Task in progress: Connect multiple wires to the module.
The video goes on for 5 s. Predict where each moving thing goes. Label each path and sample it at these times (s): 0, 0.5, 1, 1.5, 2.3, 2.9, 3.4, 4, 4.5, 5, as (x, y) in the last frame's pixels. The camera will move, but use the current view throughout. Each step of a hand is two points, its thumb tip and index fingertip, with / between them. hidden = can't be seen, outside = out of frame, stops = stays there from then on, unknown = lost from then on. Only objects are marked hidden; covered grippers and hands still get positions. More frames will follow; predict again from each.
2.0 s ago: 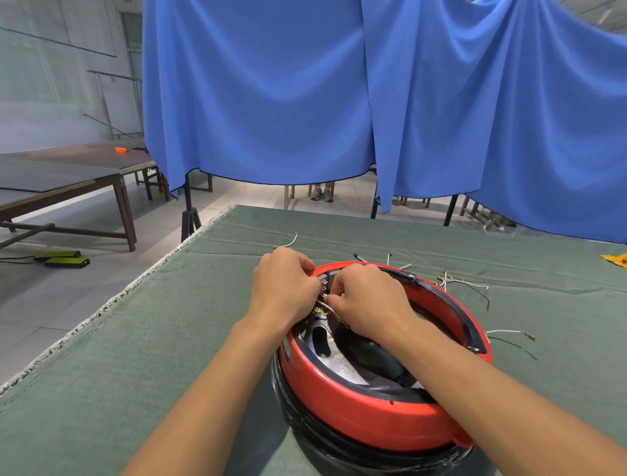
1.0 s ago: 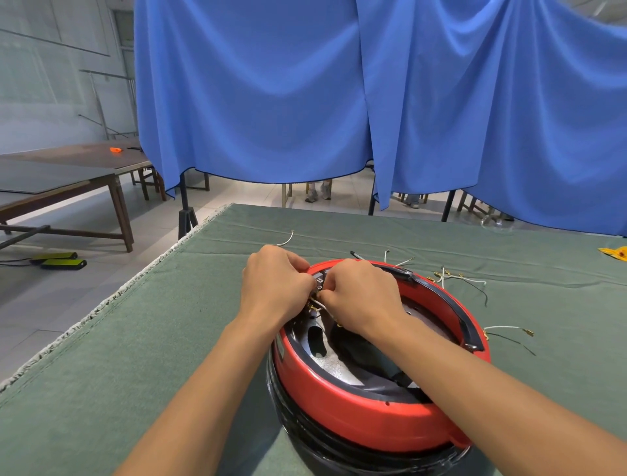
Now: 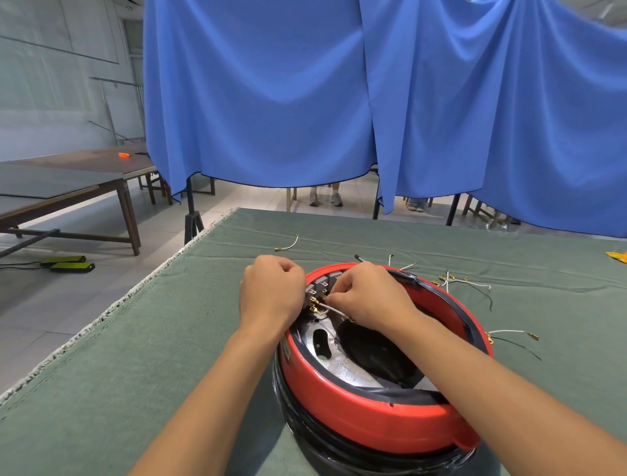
left hand: (294, 270)/(303, 283) (291, 271)/(305, 282) (291, 272)/(295, 293) (291, 272)/(297, 292) (291, 271)/(298, 290) (291, 267)/(295, 290) (288, 267)/(290, 290) (286, 266)/(289, 291) (285, 266)/(289, 288) (286, 271)/(299, 282)
right hand: (324, 295)/(328, 303) (326, 294)/(331, 301) (309, 312)/(314, 313) (316, 309)/(317, 313) (323, 306)/(320, 314) (321, 302)/(318, 310) (319, 300)/(317, 306) (318, 307)/(317, 313) (315, 300)/(314, 306) (313, 308)/(317, 315)

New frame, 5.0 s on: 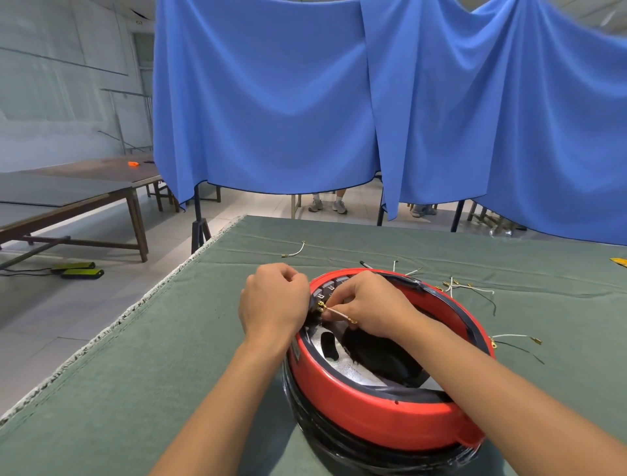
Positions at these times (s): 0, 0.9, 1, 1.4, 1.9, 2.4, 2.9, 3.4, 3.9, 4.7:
red and black round cooker base: (387, 366) (394, 366) (395, 366) (395, 367) (353, 354) (358, 346) (361, 351) (358, 349) (352, 341) (352, 346)
short white wire with brass terminals: (338, 313) (342, 309) (343, 300) stops
orange and black screwdriver: (365, 265) (365, 265) (365, 265) (365, 265) (365, 265) (429, 296) (433, 302) (449, 331) stops
left hand: (294, 276)/(306, 286) (322, 295)/(324, 278) (320, 295)/(325, 277) (319, 292)/(325, 277) (383, 312)/(382, 290) (386, 326)/(386, 327) (386, 322)/(386, 323) (376, 299)/(375, 289) (366, 296)/(366, 288) (370, 298)/(370, 296)
right hand: (320, 312)/(324, 318) (346, 297)/(336, 297) (369, 279)/(360, 284) (438, 291)/(427, 282) (416, 285)/(414, 303) (468, 295)/(453, 283) (439, 309)/(446, 291) (440, 298)/(450, 327) (408, 285)/(399, 282) (412, 295)/(417, 299)

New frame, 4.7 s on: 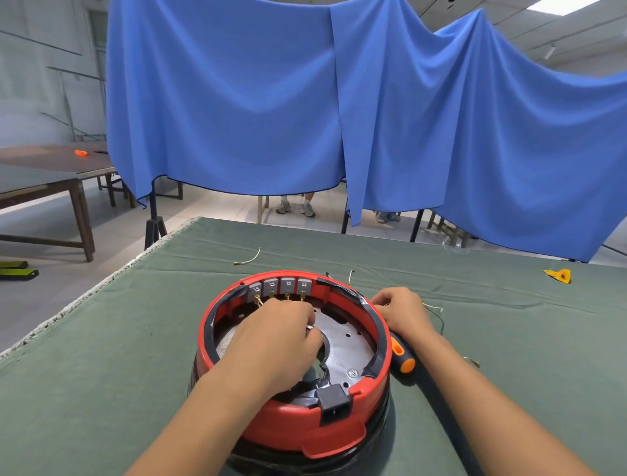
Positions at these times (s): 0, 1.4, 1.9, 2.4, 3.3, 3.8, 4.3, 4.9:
red and black round cooker base: (292, 368) (300, 373) (300, 373) (300, 373) (300, 373) (297, 372) (309, 388) (310, 395)
white wire with brass ring terminal: hidden (283, 292) (292, 315) (275, 301) (302, 299) (323, 300) (306, 305) (314, 339)
left hand: (316, 314)/(317, 311) (282, 267)/(301, 286) (283, 288)/(299, 293) (282, 286)/(299, 292) (282, 282)/(288, 287) (244, 296)/(256, 264) (255, 313)/(259, 279) (256, 319)/(274, 289)
right hand: (364, 306)/(368, 311) (295, 290)/(285, 288) (305, 286)/(296, 284) (285, 297)/(285, 295) (299, 277)/(299, 288) (316, 279)/(309, 294) (294, 296)/(301, 308) (288, 313)/(294, 324)

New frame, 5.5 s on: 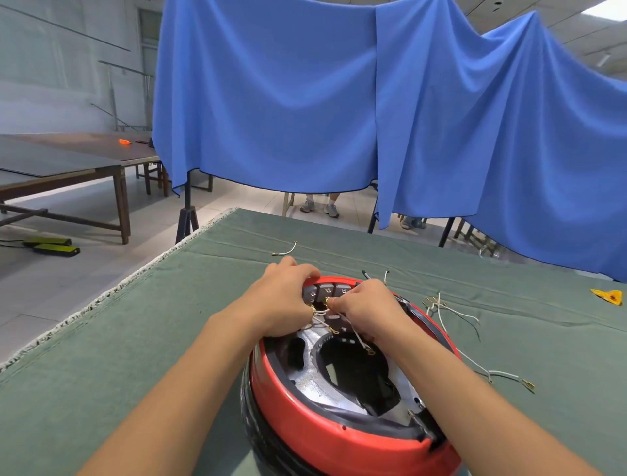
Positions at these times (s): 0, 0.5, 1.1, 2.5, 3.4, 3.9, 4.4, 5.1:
right hand: (325, 298)/(333, 309) (328, 301)/(335, 316) (336, 296)/(333, 305) (329, 305)/(335, 314) (329, 305)/(335, 313) (326, 301)/(336, 311) (323, 301)/(334, 312) (340, 287)/(344, 297)

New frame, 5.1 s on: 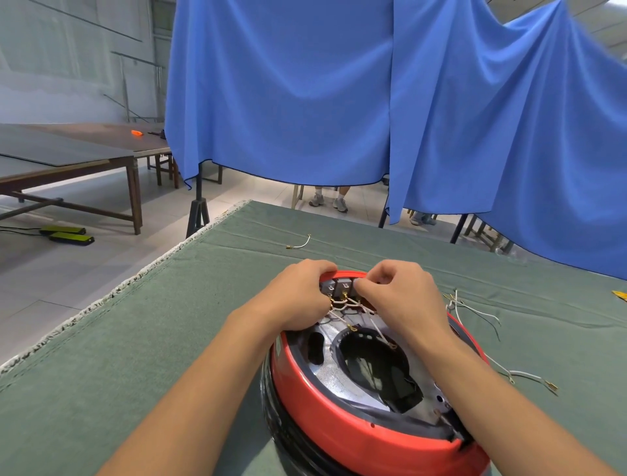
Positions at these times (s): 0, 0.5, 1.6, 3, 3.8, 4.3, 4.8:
left hand: (317, 300)/(337, 262) (316, 294)/(329, 274) (315, 294)/(331, 274) (310, 295)/(326, 277) (310, 293)/(325, 275) (313, 299)/(322, 295) (328, 287)/(322, 294)
right hand: (360, 282)/(363, 292) (327, 293)/(330, 294) (338, 290)/(339, 297) (332, 281)/(335, 289) (346, 292)/(346, 303) (376, 269)/(381, 294) (425, 303)/(420, 314)

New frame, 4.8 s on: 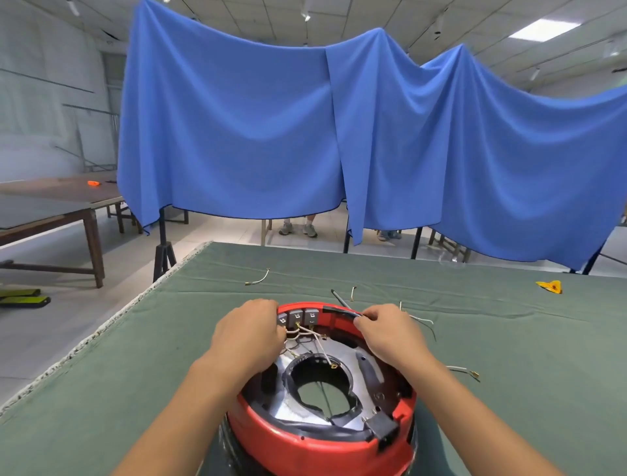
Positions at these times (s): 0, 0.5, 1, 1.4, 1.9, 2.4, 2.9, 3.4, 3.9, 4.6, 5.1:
long white wire with terminals: hidden hidden hidden hidden (397, 323) (389, 307) (330, 270) (294, 295) (313, 316) (322, 332) (355, 333)
left hand: (275, 318)/(270, 324) (299, 306)/(301, 303) (292, 308)/(299, 300) (292, 310)/(298, 302) (294, 311)/(299, 301) (294, 310)/(299, 299) (290, 296)/(303, 295) (279, 279)/(278, 273) (311, 287)/(315, 292) (328, 310)/(327, 323) (308, 298)/(317, 301)
right hand: (362, 319)/(361, 329) (356, 291)/(370, 317) (359, 300)/(358, 309) (388, 302)/(376, 296) (410, 329)/(409, 335) (392, 301)/(393, 299) (336, 295)/(334, 280) (315, 319)/(308, 315) (320, 294)/(316, 298) (315, 295)/(315, 301) (330, 282)/(323, 295)

